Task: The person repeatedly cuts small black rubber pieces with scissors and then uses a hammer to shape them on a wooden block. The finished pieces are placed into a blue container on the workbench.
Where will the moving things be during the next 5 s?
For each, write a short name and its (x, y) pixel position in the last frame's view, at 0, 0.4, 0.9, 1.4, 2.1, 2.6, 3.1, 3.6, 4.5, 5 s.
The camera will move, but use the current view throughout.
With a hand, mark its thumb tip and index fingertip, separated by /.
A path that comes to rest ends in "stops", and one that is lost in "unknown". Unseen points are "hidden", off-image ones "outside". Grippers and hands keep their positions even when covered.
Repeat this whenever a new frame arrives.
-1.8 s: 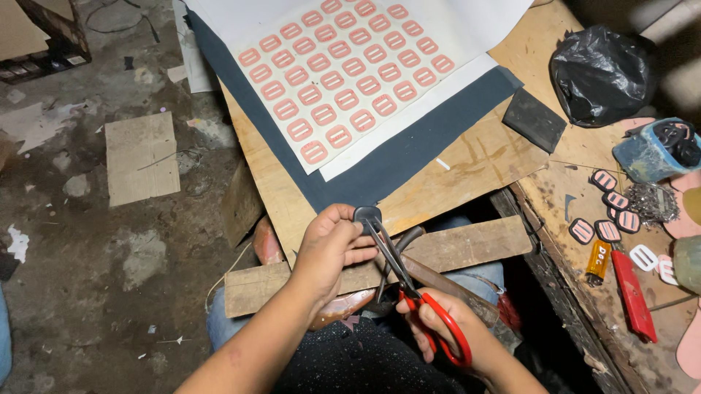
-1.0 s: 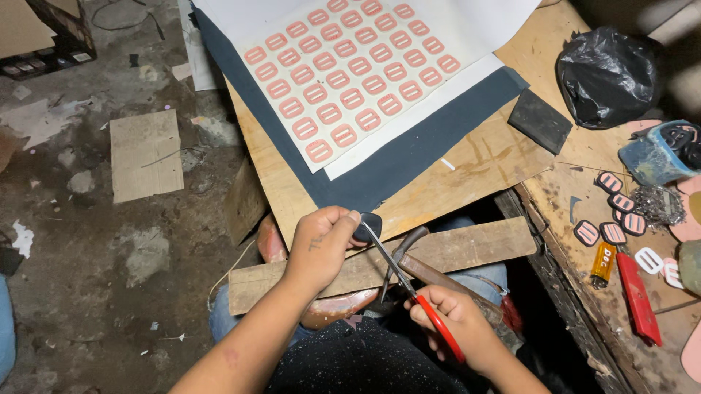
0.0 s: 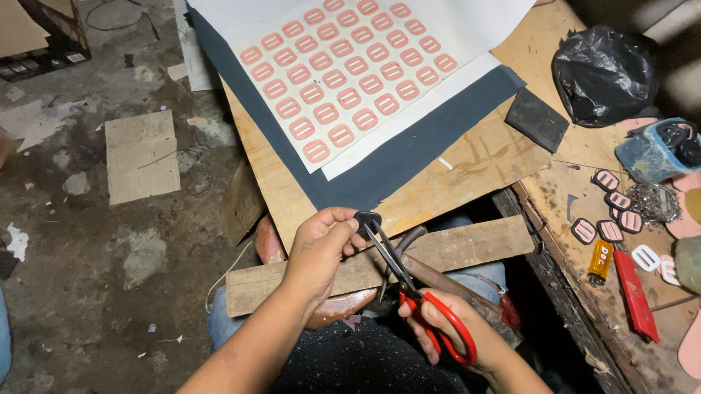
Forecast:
right hand: (426, 302)/(405, 315) (419, 302)/(400, 315) (412, 305)/(398, 314) (415, 307)/(404, 310) (415, 311)/(402, 309) (418, 307)/(397, 313) (407, 316)/(410, 312) stops

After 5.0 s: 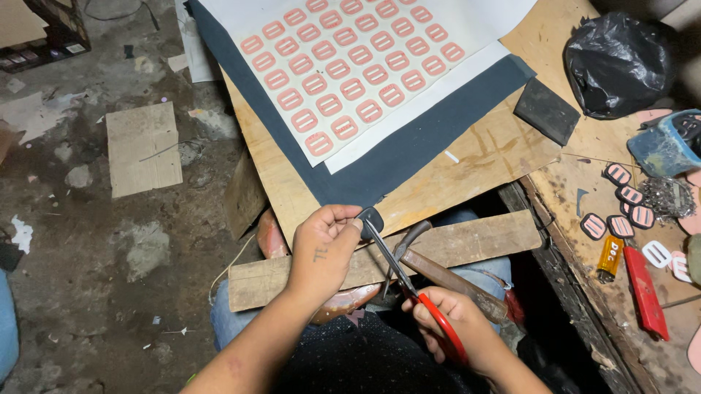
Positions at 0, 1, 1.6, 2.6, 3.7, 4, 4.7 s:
red-handled scissors: (413, 293) (412, 293) (610, 190) (614, 202) stops
wooden-handled hammer: (440, 275) (440, 275) (440, 275) (456, 262) (441, 304) (452, 300) (466, 288)
black and pink rubber buckle piece: (369, 222) (368, 224) (356, 228) (365, 235) (394, 266) (396, 273) (390, 250)
left hand: (358, 225)/(361, 213) (357, 224)/(361, 215) (355, 233)/(353, 211) (352, 238)/(356, 225) (384, 264)/(391, 257) (381, 269)/(386, 263) (376, 254)/(381, 239)
right hand: (416, 309)/(406, 310) (412, 310)/(405, 311) (593, 210)/(623, 215) (452, 287)/(467, 256) (406, 302)/(429, 298) (411, 303)/(426, 298) (425, 276)/(436, 269)

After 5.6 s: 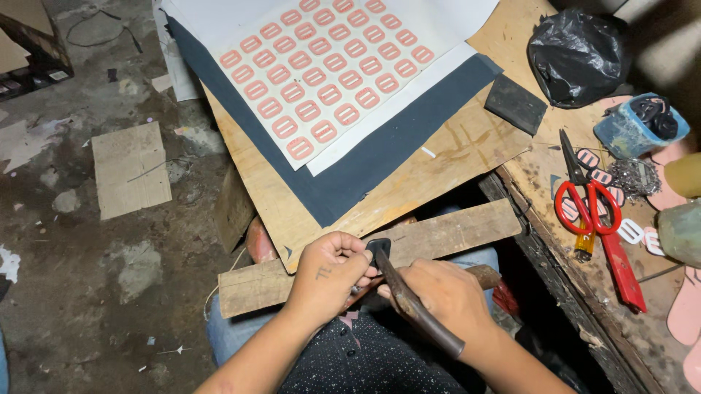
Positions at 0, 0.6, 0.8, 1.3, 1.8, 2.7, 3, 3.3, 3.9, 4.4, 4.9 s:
wooden-handled hammer: (425, 298) (431, 300) (437, 303) (460, 281) (445, 273) (437, 269) (430, 270) (418, 284) (416, 275) (463, 270) (424, 302)
black and pink rubber buckle piece: (378, 253) (386, 268) (386, 283) (381, 260) (384, 259) (384, 261) (384, 263) (383, 262) (380, 261) (377, 259) (373, 259)
left hand: (368, 255)/(366, 252) (374, 271)/(377, 271) (375, 273)/(378, 272) (367, 260)/(369, 259) (373, 285)/(379, 264) (385, 279)/(378, 248) (384, 282)/(375, 249) (383, 282)/(375, 251) (383, 282)/(368, 244) (365, 259)/(370, 245) (368, 257)/(374, 247)
right hand: (382, 294)/(397, 283) (392, 297)/(410, 297) (398, 301)/(415, 301) (422, 275)/(435, 272) (431, 284)/(435, 253) (423, 270)/(414, 240) (415, 279)/(412, 250) (410, 289)/(404, 261) (404, 283)/(398, 256) (439, 286)/(441, 267) (407, 305)/(405, 274)

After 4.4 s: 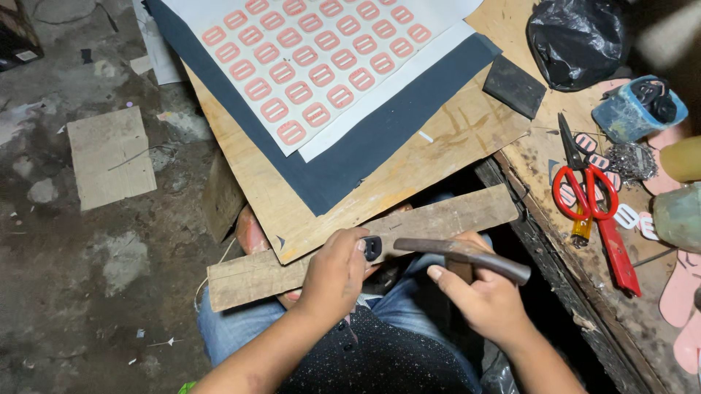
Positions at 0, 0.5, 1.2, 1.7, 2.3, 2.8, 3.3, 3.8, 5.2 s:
wooden-handled hammer: (460, 257) (422, 290) (426, 292) (417, 297) (429, 285) (426, 280) (414, 300) (413, 298) (416, 295)
black and pink rubber buckle piece: (371, 247) (368, 247) (371, 256) (375, 256) (366, 259) (369, 267) (364, 267) (366, 266) (370, 269)
left hand: (359, 247)/(364, 233) (362, 245)/(369, 235) (363, 257)/(367, 244) (359, 263)/(366, 247) (357, 257)/(369, 245) (364, 266)/(371, 256) (364, 265)/(369, 259) (363, 263)/(367, 255) (364, 269)/(372, 259)
right hand: (436, 273)/(437, 254) (404, 293)/(401, 262) (404, 296)/(405, 279) (395, 307)/(398, 282) (395, 286)/(406, 280) (395, 290)/(408, 288) (386, 303)/(397, 292) stops

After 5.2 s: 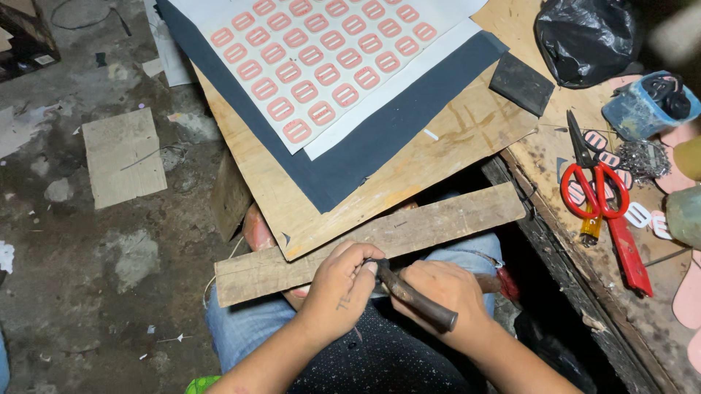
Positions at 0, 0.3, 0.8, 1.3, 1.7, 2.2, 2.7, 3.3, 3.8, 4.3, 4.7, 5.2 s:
wooden-handled hammer: (422, 293) (417, 295) (446, 261) (425, 255) (422, 264) (409, 257) (418, 271) (435, 263) (422, 251) (413, 246) (417, 245) (429, 261)
black and pink rubber buckle piece: (376, 267) (380, 267) (386, 244) (378, 241) (381, 240) (379, 240) (383, 240) (384, 242) (383, 243) stops
right hand: (391, 299)/(407, 289) (389, 299)/(401, 286) (438, 275)/(441, 255) (411, 264)/(408, 233) (419, 278)/(409, 248) (402, 269)/(394, 241) (409, 279)/(401, 254) (424, 270)/(421, 245) (408, 255)/(403, 237) (397, 248)/(395, 237) (402, 247)/(400, 235) (416, 268)/(405, 252)

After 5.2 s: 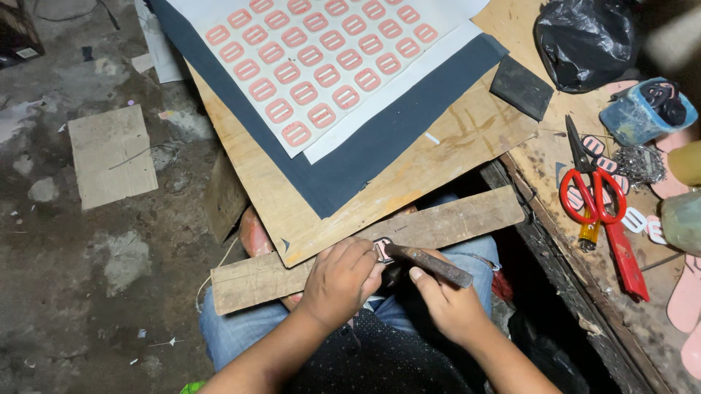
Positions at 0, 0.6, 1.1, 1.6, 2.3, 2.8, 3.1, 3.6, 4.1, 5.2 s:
red-handled scissors: (585, 171) (585, 171) (585, 171) (585, 171) (585, 171) (585, 171) (585, 171) (585, 171) (582, 172) (555, 152)
wooden-handled hammer: (433, 268) (412, 263) (416, 250) (432, 241) (427, 252) (470, 272) stops
black and pink rubber buckle piece: (383, 251) (382, 248) (380, 255) (374, 247) (375, 255) (386, 266) (439, 220) (652, 127) hidden hidden
black and pink rubber buckle piece: (593, 144) (593, 144) (593, 144) (593, 144) (593, 144) (593, 144) (593, 144) (593, 144) (593, 144) (408, 234)
left hand: (381, 272)/(378, 253) (381, 270)/(379, 259) (382, 273)/(378, 259) (364, 243)/(369, 243) (366, 256)/(370, 244) (375, 265)/(377, 250) (361, 267)/(365, 247) (341, 263)/(347, 249) (314, 235)/(322, 225) (377, 260)/(377, 220)
right hand: (415, 271)/(404, 255) (393, 265)/(395, 254) (396, 254)/(398, 244) (421, 256)/(433, 230) (409, 253)/(421, 226) (403, 269)/(406, 252) (447, 225)/(447, 212) (646, 113)/(653, 119) (565, 191)/(594, 175) (419, 233)/(421, 225)

